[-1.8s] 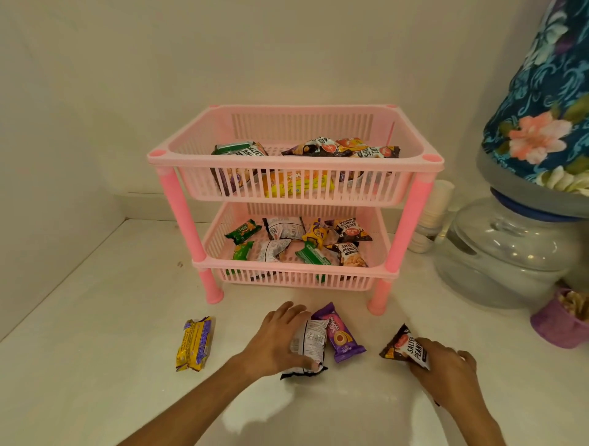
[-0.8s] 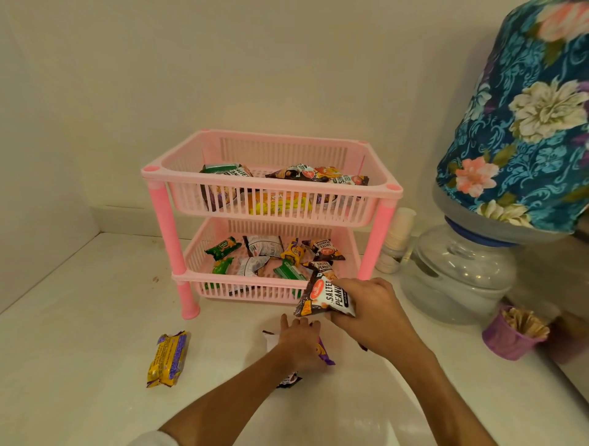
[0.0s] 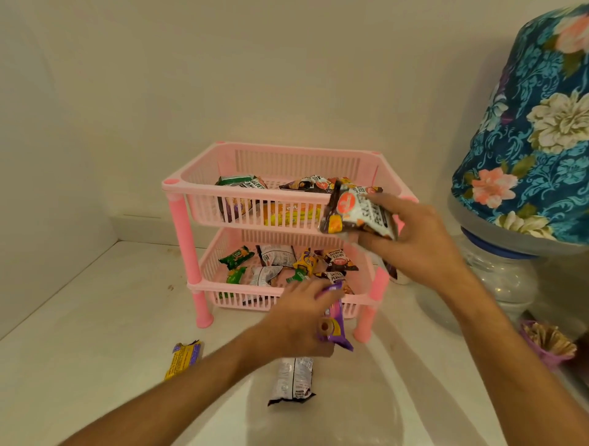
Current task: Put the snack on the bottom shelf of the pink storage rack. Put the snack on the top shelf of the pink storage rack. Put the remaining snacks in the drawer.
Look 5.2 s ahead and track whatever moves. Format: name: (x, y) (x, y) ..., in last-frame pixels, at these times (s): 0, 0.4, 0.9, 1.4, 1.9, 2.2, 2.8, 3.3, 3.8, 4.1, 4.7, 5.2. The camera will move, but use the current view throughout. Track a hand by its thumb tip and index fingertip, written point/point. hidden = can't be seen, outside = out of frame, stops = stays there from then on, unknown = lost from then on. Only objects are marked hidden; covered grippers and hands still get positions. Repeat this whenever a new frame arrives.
black and white salted peanuts packet: (359, 214) (315, 147) (283, 156) (289, 173) stops
purple biscuit packet: (334, 318) (273, 193) (231, 139) (244, 149) (234, 172) stops
left hand: (332, 346)/(341, 287) (281, 218)/(279, 161) (241, 155)/(227, 119) (251, 154)/(234, 132) (253, 154)/(237, 136) (240, 150)/(233, 127) (235, 331)/(231, 300) (264, 442)/(266, 404) outside outside outside outside
right hand: (349, 234)/(352, 200) (305, 161)/(317, 142) (287, 163)/(289, 153) (271, 152)/(267, 129) (285, 274)/(279, 256) (303, 357)/(297, 342) (328, 417)/(323, 395) outside outside outside outside outside

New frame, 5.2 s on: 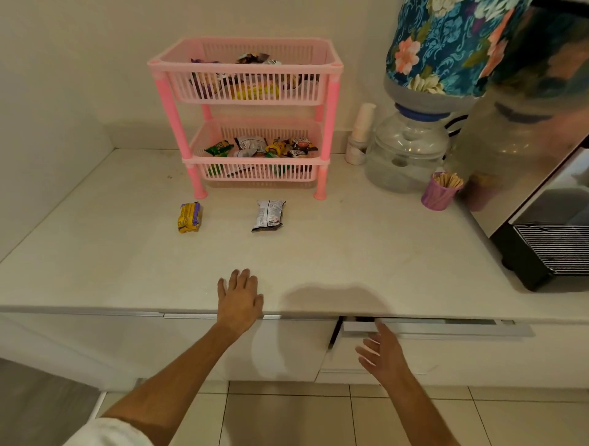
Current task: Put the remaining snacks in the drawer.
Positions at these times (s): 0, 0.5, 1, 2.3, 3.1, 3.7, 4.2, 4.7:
white snack packet with black edges: (269, 215) (269, 215) (269, 215) (269, 212) (393, 292) (426, 358) (434, 347) (462, 331)
yellow and purple snack packet: (190, 217) (190, 217) (190, 217) (208, 208) (350, 263) (397, 326) (405, 342) (388, 348)
white drawer: (433, 333) (446, 355) (435, 369) hidden (447, 387) stops
left hand: (258, 294)/(253, 283) (285, 296)/(276, 288) (249, 274)/(240, 267) (217, 211)/(204, 202) (355, 276)/(345, 247) (405, 341)/(390, 302) (408, 358)/(402, 330) (386, 354)/(380, 332)
right hand: (375, 322)/(368, 331) (369, 347)/(381, 359) (365, 372)/(375, 372) (271, 216)/(279, 215) (393, 309)/(391, 303) (409, 361)/(417, 353) (424, 352)/(427, 348) (438, 369)/(438, 359)

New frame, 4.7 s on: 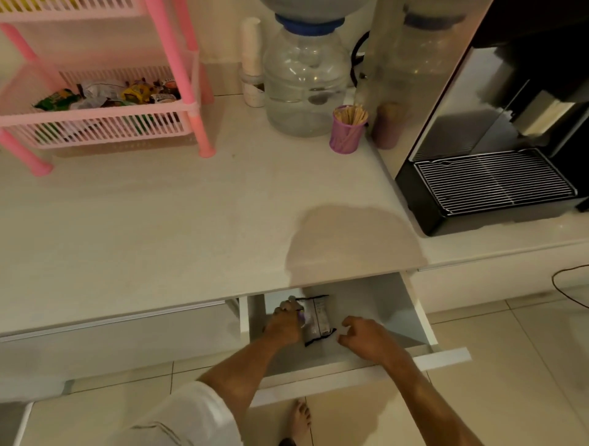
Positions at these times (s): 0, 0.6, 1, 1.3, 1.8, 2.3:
yellow and purple snack packet: (294, 317) (283, 329) hidden hidden hidden hidden
white drawer: (345, 354) (344, 357) (345, 345) (347, 319) (344, 295) (333, 299)
left hand: (290, 325)/(287, 301) (295, 308)/(284, 312) (287, 316)/(290, 310) (288, 312)/(271, 273) (263, 291)/(262, 270) (252, 281)/(258, 267)
right hand: (336, 336)/(341, 322) (309, 400)/(307, 365) (322, 409)/(320, 373) (314, 359)/(321, 337) (299, 348)/(295, 326) (300, 353)/(296, 320)

